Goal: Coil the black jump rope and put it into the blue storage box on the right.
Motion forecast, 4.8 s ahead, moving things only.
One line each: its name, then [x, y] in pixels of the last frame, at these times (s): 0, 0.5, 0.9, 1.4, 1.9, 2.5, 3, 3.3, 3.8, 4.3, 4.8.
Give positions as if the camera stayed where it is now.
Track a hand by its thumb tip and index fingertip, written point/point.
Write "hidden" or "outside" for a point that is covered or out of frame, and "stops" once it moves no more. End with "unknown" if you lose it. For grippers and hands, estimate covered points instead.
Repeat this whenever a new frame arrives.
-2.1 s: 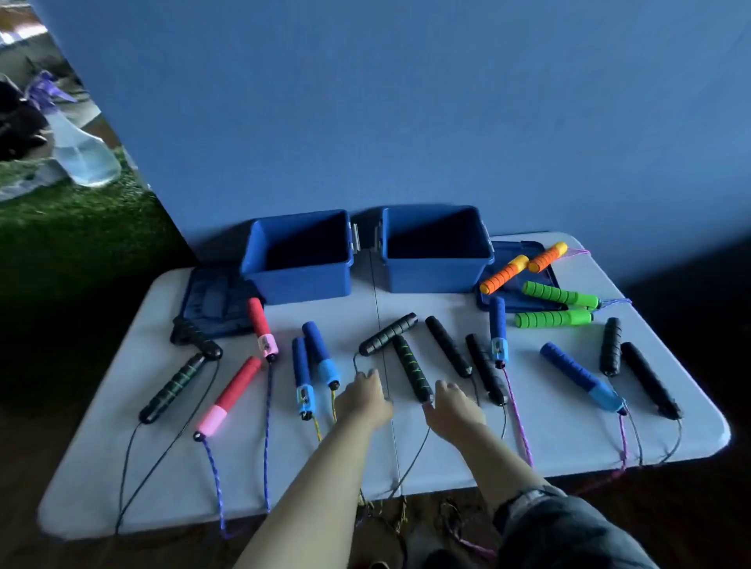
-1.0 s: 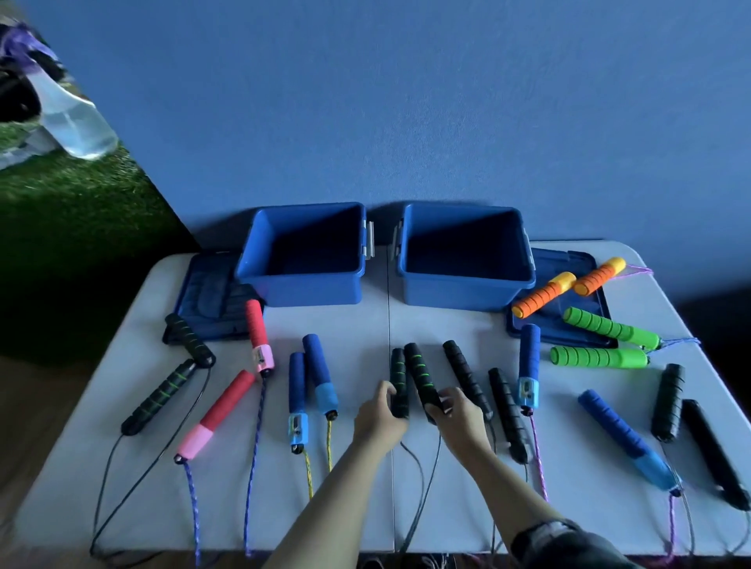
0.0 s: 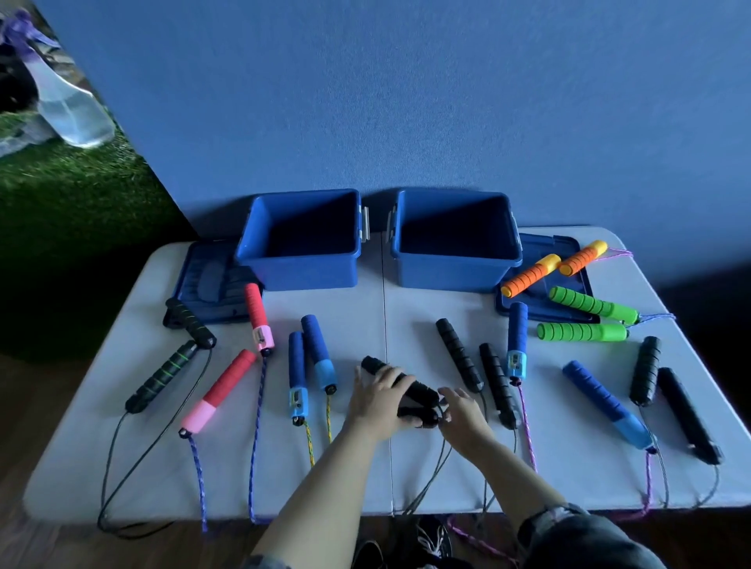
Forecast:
black jump rope with green-striped handles: [405, 394] [403, 407] [412, 406] [404, 307] [386, 323] [361, 306] [309, 268] [313, 276] [343, 286] [379, 337] [398, 353]
left hand: [421, 420]/[412, 376] [401, 420]/[399, 391] [410, 428]/[415, 391] [410, 315]/[422, 294] [388, 298]/[400, 291] [350, 273]/[362, 266] [313, 245]/[323, 234] [323, 270]/[334, 257] [365, 309]/[375, 286] [385, 356]/[378, 299] [382, 365]/[393, 311]
right hand: [449, 420]/[437, 392] [452, 415]/[445, 409] [451, 387]/[444, 390] [439, 299]/[430, 314] [409, 317]/[396, 324] [385, 347]/[385, 379] [385, 364]/[409, 391] [391, 384]/[412, 408] [428, 345]/[455, 358] [420, 293]/[427, 293] [439, 337]/[425, 336]

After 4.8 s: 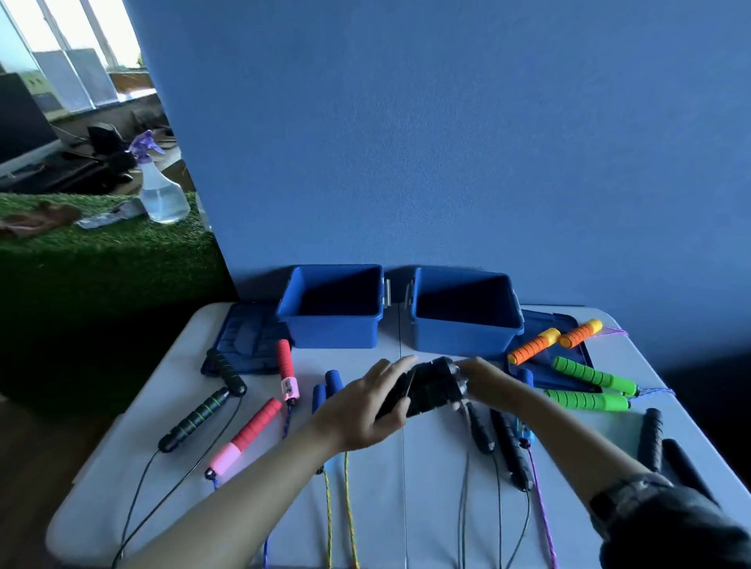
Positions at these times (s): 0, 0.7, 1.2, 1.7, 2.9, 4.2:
black jump rope with green-striped handles: [420, 388] [379, 349] [419, 423] [377, 346] [403, 377] [376, 414]
left hand: [407, 396]/[417, 351] [367, 354]/[363, 333] [403, 417]/[413, 390] [374, 346]/[359, 327] [391, 376]/[392, 348] [371, 415]/[370, 391]
right hand: [453, 384]/[441, 383] [395, 401]/[398, 412] [429, 382]/[429, 385] [404, 409]/[397, 431] [423, 381]/[417, 389] [424, 386]/[420, 395]

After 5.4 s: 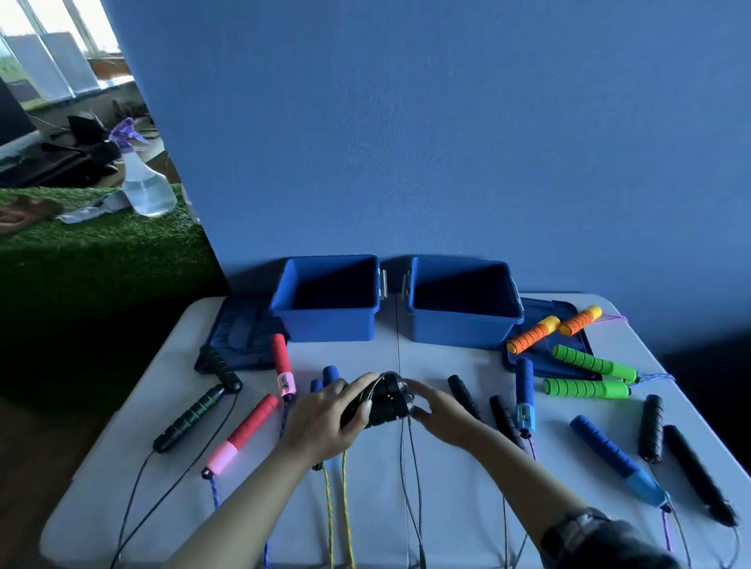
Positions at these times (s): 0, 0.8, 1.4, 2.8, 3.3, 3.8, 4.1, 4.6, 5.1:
black jump rope with green-striped handles: [380, 400] [333, 361] [388, 409] [397, 424] [387, 399] [351, 367] [377, 419] [394, 430] [357, 376]
left hand: [367, 399]/[376, 368] [319, 351]/[315, 360] [384, 406]/[383, 385] [392, 419]/[398, 393] [402, 410]/[387, 367] [359, 368]/[345, 340] [382, 426]/[387, 390] [406, 452]/[397, 392] [372, 379]/[352, 354]
right hand: [407, 409]/[397, 386] [371, 435]/[373, 444] [409, 361]/[408, 373] [415, 373]/[417, 388] [415, 407]/[410, 420] [390, 446]/[392, 461] [416, 402]/[408, 414] [402, 392]/[407, 403] [404, 432]/[409, 440]

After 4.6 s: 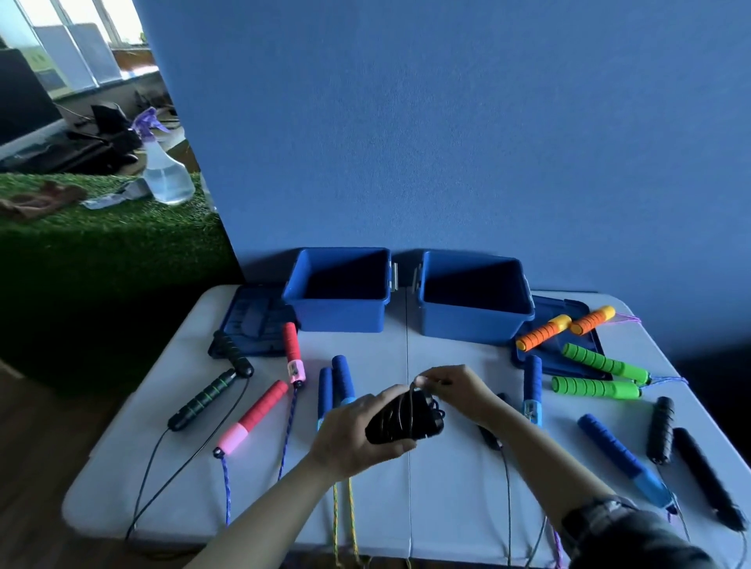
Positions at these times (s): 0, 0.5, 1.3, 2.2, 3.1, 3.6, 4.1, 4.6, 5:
black jump rope with green-striped handles: [401, 418] [367, 364] [405, 433] [401, 407] [406, 409] [404, 406] [404, 405] [458, 339] [467, 282]
left hand: [412, 438]/[405, 381] [381, 368]/[362, 343] [412, 453]/[410, 401] [410, 409]/[395, 380] [406, 355]/[400, 371] [402, 371]/[392, 364] [407, 373]/[395, 352] [462, 303]/[438, 297] [429, 282]/[424, 264]
right hand: [410, 381]/[414, 392] [411, 421]/[415, 429] [421, 402]/[424, 388] [417, 383]/[417, 405] [414, 399]/[407, 372] [399, 394]/[413, 372] [397, 433]/[408, 383] [455, 349]/[461, 323] [466, 290]/[472, 277]

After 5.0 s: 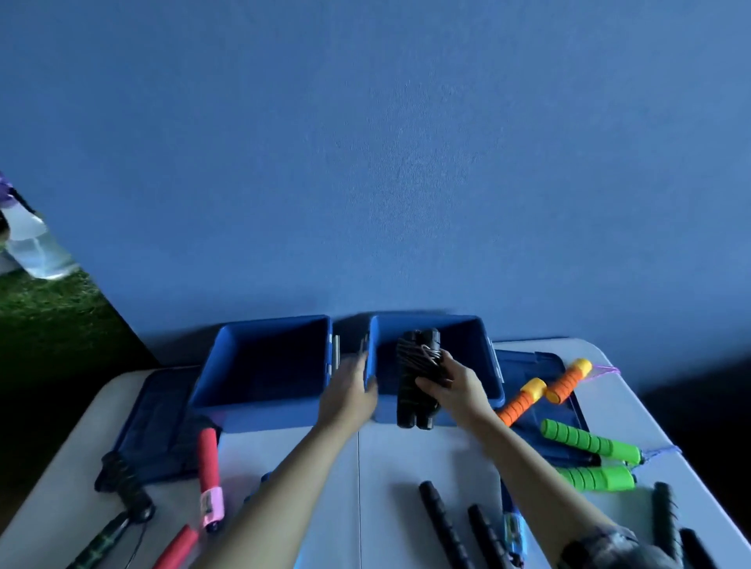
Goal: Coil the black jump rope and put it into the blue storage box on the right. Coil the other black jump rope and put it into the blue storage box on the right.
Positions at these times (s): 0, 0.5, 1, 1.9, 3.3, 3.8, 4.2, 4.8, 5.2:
black jump rope with green-striped handles: [418, 378] [395, 361] [385, 367] stops
black jump rope with black foam handles: [467, 536] [467, 536] [467, 536] [467, 536] outside outside outside outside outside
left hand: [372, 375]/[366, 348] [368, 369]/[365, 354] [365, 370]/[360, 354] [449, 502]/[448, 459] outside/[365, 552] outside/[395, 544] outside/[386, 541] outside/[368, 555] outside
right hand: [418, 386]/[424, 364] [393, 367]/[403, 359] [381, 384]/[400, 354] [478, 484]/[486, 454] outside outside outside outside [422, 538]/[459, 543]

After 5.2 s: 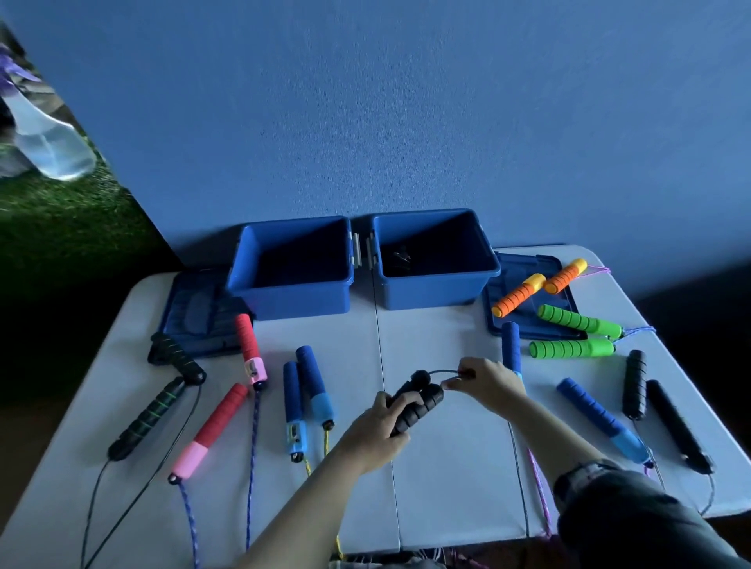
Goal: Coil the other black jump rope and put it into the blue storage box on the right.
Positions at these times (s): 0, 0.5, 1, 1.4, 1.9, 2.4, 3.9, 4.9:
black jump rope with black foam handles: [413, 405] [415, 403] [418, 396] [369, 286] [371, 315] [304, 278] [397, 342] [332, 307]
left hand: [407, 431]/[421, 401] [410, 433]/[426, 396] [412, 420]/[437, 385] [379, 295]/[371, 260] [374, 313]/[359, 286] [319, 292]/[312, 255] [396, 361]/[403, 314] [341, 306]/[327, 307]
right hand: [440, 380]/[470, 383] [439, 373]/[468, 389] [445, 360]/[464, 381] [409, 321]/[397, 338] [392, 364]/[391, 390] [424, 362]/[447, 380] [422, 333]/[424, 345] [402, 374]/[408, 390]

